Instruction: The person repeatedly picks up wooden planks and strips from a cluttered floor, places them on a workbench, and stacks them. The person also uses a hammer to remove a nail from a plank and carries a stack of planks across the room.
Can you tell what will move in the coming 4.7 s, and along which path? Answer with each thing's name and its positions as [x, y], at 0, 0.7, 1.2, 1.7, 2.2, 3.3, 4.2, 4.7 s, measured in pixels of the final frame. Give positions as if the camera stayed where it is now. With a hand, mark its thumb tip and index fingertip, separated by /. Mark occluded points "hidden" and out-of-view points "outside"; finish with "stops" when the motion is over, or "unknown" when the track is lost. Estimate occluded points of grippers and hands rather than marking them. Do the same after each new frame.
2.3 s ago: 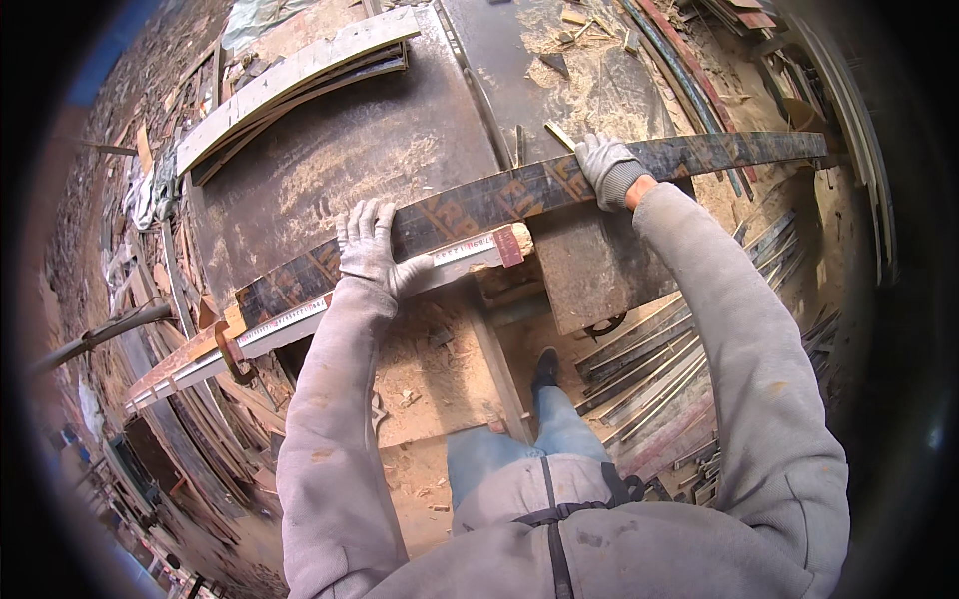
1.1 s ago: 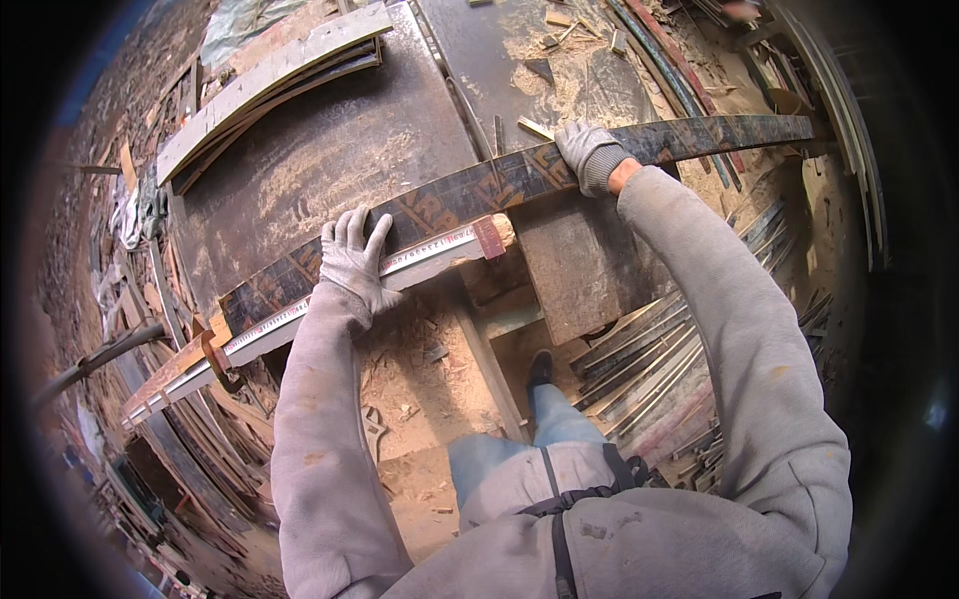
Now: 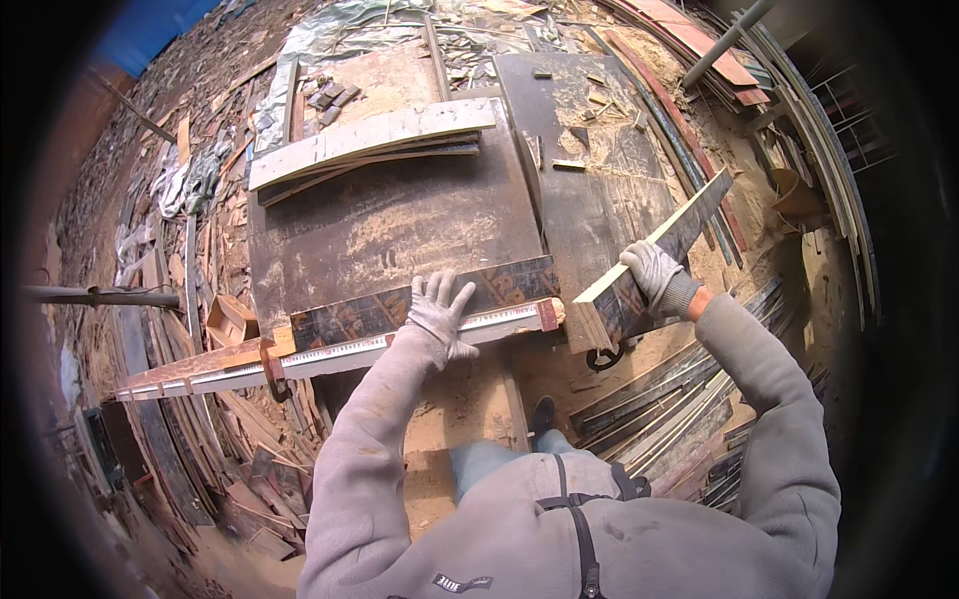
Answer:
long bundle of black plywood strips: [659, 252] [658, 324] [654, 322] [662, 323] [619, 344] [549, 436] [552, 457] [567, 441]
short bundle of black plywood strips: [427, 304] [454, 432] [411, 383] [414, 361] [405, 350] stops
sliding saw table with ruler fence: [397, 240] [428, 427] [428, 427] [428, 427] [428, 427] [428, 427] [428, 427] [450, 407]
left hand: [475, 349]/[465, 282] [459, 449]/[448, 423] [405, 385]/[399, 360] [391, 362]/[399, 371] [445, 401]/[456, 394] [348, 456]/[352, 451] [458, 483]/[442, 452] [435, 476]/[420, 444]
right hand: [637, 292]/[621, 261] [642, 368]/[622, 344] [636, 364]/[616, 342] [638, 360]/[618, 335] [577, 389]/[552, 364] [669, 388]/[656, 363] [660, 425]/[647, 393] [657, 403]/[647, 377]

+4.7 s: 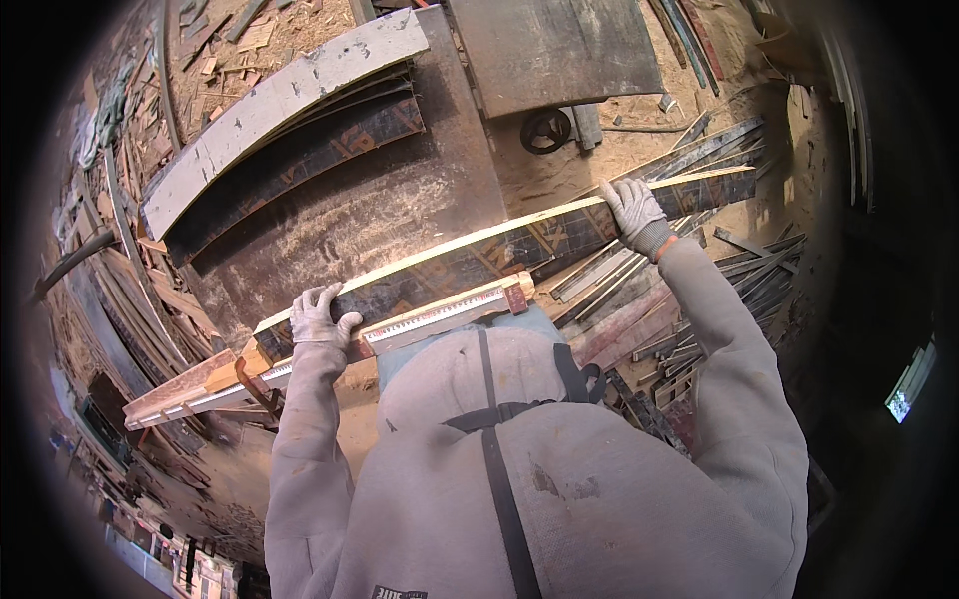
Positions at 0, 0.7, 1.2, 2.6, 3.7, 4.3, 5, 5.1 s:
long bundle of black plywood strips: [509, 252] [515, 232] [459, 51] [441, 20] outside [596, 39] [607, 113] [610, 122]
short bundle of black plywood strips: hidden hidden hidden hidden outside [315, 97] [368, 272] [351, 250]
sliding saw table with ruler fence: [342, 222] [347, 211] [285, 11] outside outside [288, 37] [331, 231] [331, 231]
left hand: [362, 316]/[339, 282] [428, 281]/[411, 250] [348, 88]/[337, 63] [352, 88]/[321, 46] [339, 36]/[312, 3] [352, 111]/[331, 79] [390, 289]/[369, 257] [368, 262]/[346, 229]
right hand: [620, 209]/[605, 175] [617, 209]/[604, 170] [566, 54]/[538, 7] [546, 21]/outside outside [582, 91]/[560, 54] [592, 169]/[566, 141] [597, 172]/[569, 144]

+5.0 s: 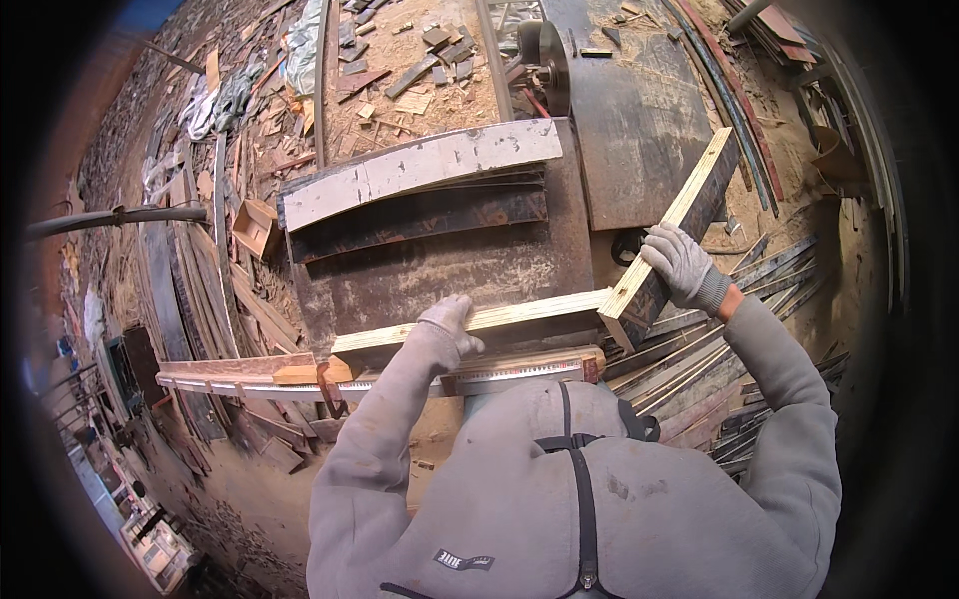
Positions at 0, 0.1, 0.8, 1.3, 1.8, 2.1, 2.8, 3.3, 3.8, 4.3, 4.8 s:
long bundle of black plywood strips: [674, 232] [676, 239] [621, 239] [527, 314] [532, 299] [510, 325] [533, 322] [526, 298] [508, 350] [510, 349] [509, 340]
short bundle of black plywood strips: [472, 325] [465, 302] [421, 237] stops
left hand: [476, 348]/[464, 318] [464, 321]/[451, 289] [415, 221]/[368, 225] [423, 364]/[408, 340] [375, 338]/[364, 325] [370, 361]/[357, 350] [409, 364]/[388, 349] [392, 325]/[368, 321] [401, 343]/[390, 335] [472, 354]/[458, 329] [450, 352]/[437, 328]
right hand: [658, 278]/[642, 252] [662, 280]/[644, 254] [590, 254]/[577, 238] [546, 329]/[526, 282] [641, 281]/[681, 257] [659, 283]/[670, 281] [688, 277]/[698, 275] [664, 233]/[675, 228] [658, 309]/[666, 296] [652, 308]/[662, 304] [633, 304]/[642, 297]

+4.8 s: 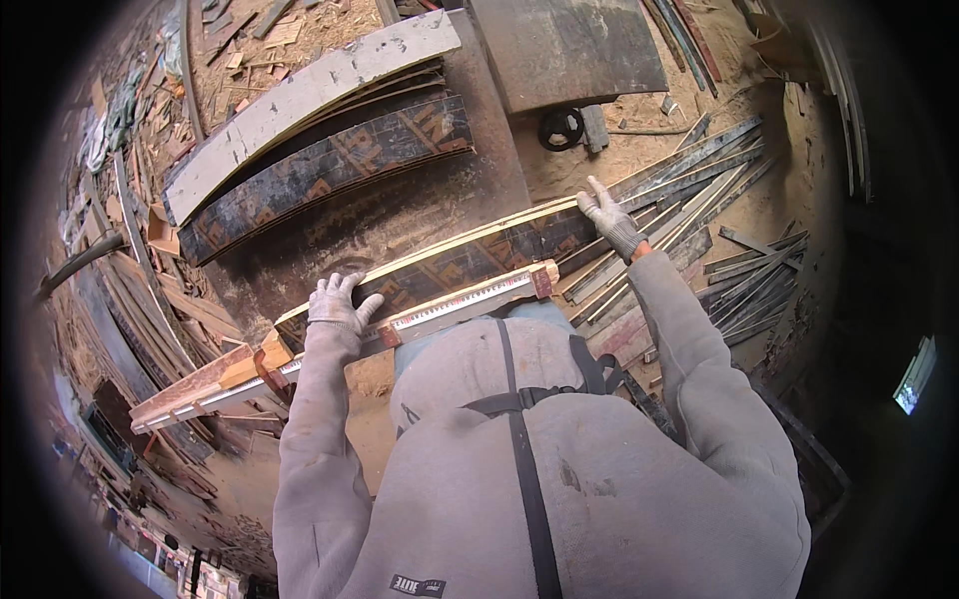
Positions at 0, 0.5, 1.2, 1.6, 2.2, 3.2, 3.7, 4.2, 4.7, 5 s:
long bundle of black plywood strips: [442, 268] [403, 163] [390, 121] [377, 104] [372, 83] [366, 69] [353, 49] [345, 34] [344, 25] [299, 30]
small black plywood offcuts: hidden hidden hidden hidden hidden hidden hidden hidden outside [490, 2]
sliding saw table with ruler fence: [363, 225] [363, 225] [308, 91] [304, 67] [299, 42] [303, 13] [294, 4] outside outside outside
left hand: [382, 299]/[361, 277] [395, 184]/[365, 146] [385, 133]/[360, 99] [368, 111]/[351, 87] [357, 91]/[340, 71] unknown
right hand: [574, 198]/[581, 188] [534, 95]/[533, 111] [526, 93]/[543, 102] [505, 75]/[524, 70] [524, 67]/[496, 28] [520, 41]/outside [503, 27]/outside [496, 14]/outside [497, 4]/outside [513, 28]/outside

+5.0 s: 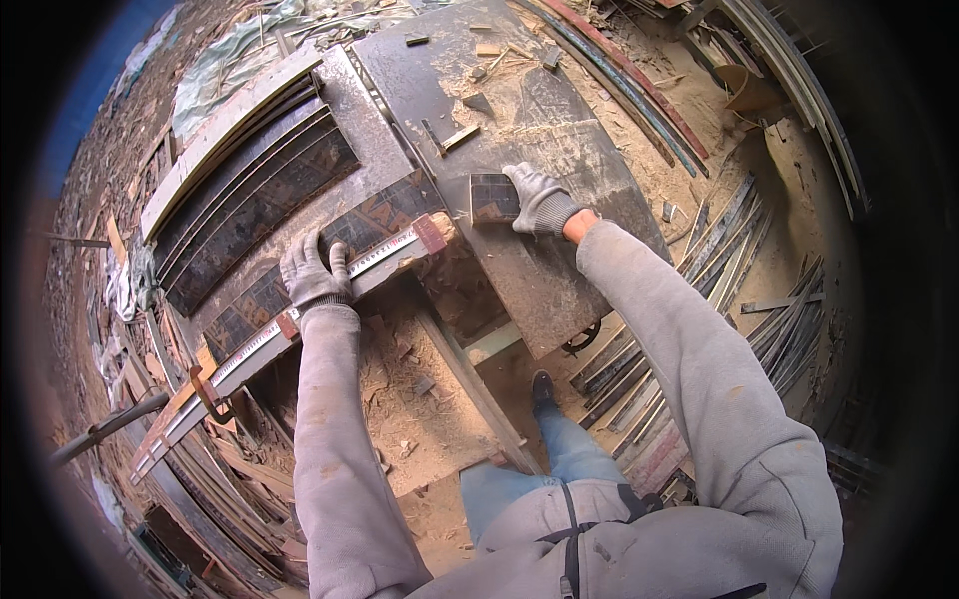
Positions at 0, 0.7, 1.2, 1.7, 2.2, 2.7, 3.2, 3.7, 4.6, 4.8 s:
long bundle of black plywood strips: [322, 262] [397, 276] [431, 434] [479, 473] [443, 473] [446, 491] [453, 485] [455, 482] [458, 489] [457, 490]
short bundle of black plywood strips: hidden hidden hidden [359, 426] [359, 426] [359, 426] [359, 426] [358, 425] [363, 414] [361, 405]
short bundle of black plywood strips: [255, 214] [255, 214] [255, 214] [255, 214] [380, 487] [399, 523] [398, 553] [400, 552] [399, 561] [396, 565]
small black plywood offcuts: [496, 199] [556, 262] hidden hidden hidden hidden hidden hidden hidden hidden
sliding saw table with ruler fence: [288, 222] [374, 227] [378, 393] [410, 441] stops
left hand: [345, 248]/[317, 234] [396, 286]/[368, 273] [458, 434]/[429, 415] [461, 504]/[432, 463] [418, 482]/[415, 472] [431, 483]/[401, 477] [436, 490]/[418, 455] [438, 483]/[427, 461] [439, 488]/[433, 469] [439, 491]/[432, 472]
right hand: [524, 225]/[514, 178] [558, 282]/[578, 257] [767, 366]/[764, 374] [583, 429]/[588, 386] [468, 415]/[430, 378] [471, 447]/[450, 430] [428, 387]/[404, 361] [412, 363]/[408, 355] [422, 368]/[403, 356] [422, 376]/[397, 356]

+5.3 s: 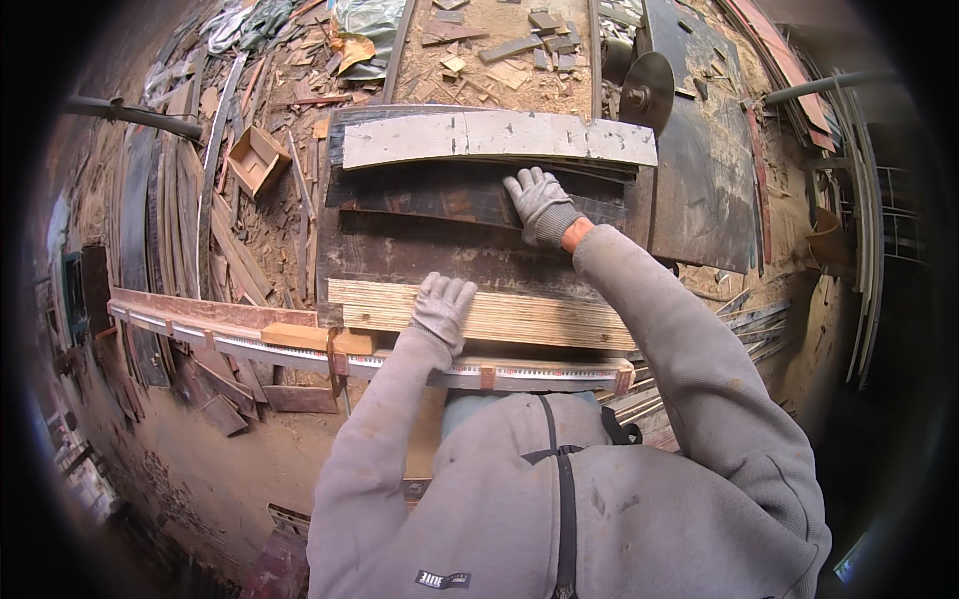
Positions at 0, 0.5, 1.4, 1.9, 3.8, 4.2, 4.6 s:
long bundle of black plywood strips: [482, 326] [474, 323] [468, 319] [471, 318] [494, 258] [479, 254] [479, 270]
short bundle of black plywood strips: [477, 199] [469, 209] [474, 201] [455, 216] [483, 179] stops
short bundle of black plywood strips: [477, 304] [468, 303] [466, 301] [470, 299] [490, 221] [479, 221] [478, 236]
left hand: [458, 320]/[469, 285] [453, 323]/[462, 285] [448, 312]/[459, 280] [440, 313]/[452, 281] [423, 246]/[409, 190] [318, 228]/[325, 231] [305, 206]/[306, 209]
right hand: [534, 227]/[515, 182] [519, 217]/[498, 182] [542, 215]/[566, 176] [572, 241]/[600, 218] [614, 245]/[623, 233] [631, 242]/[627, 237] [633, 212]/[652, 213]

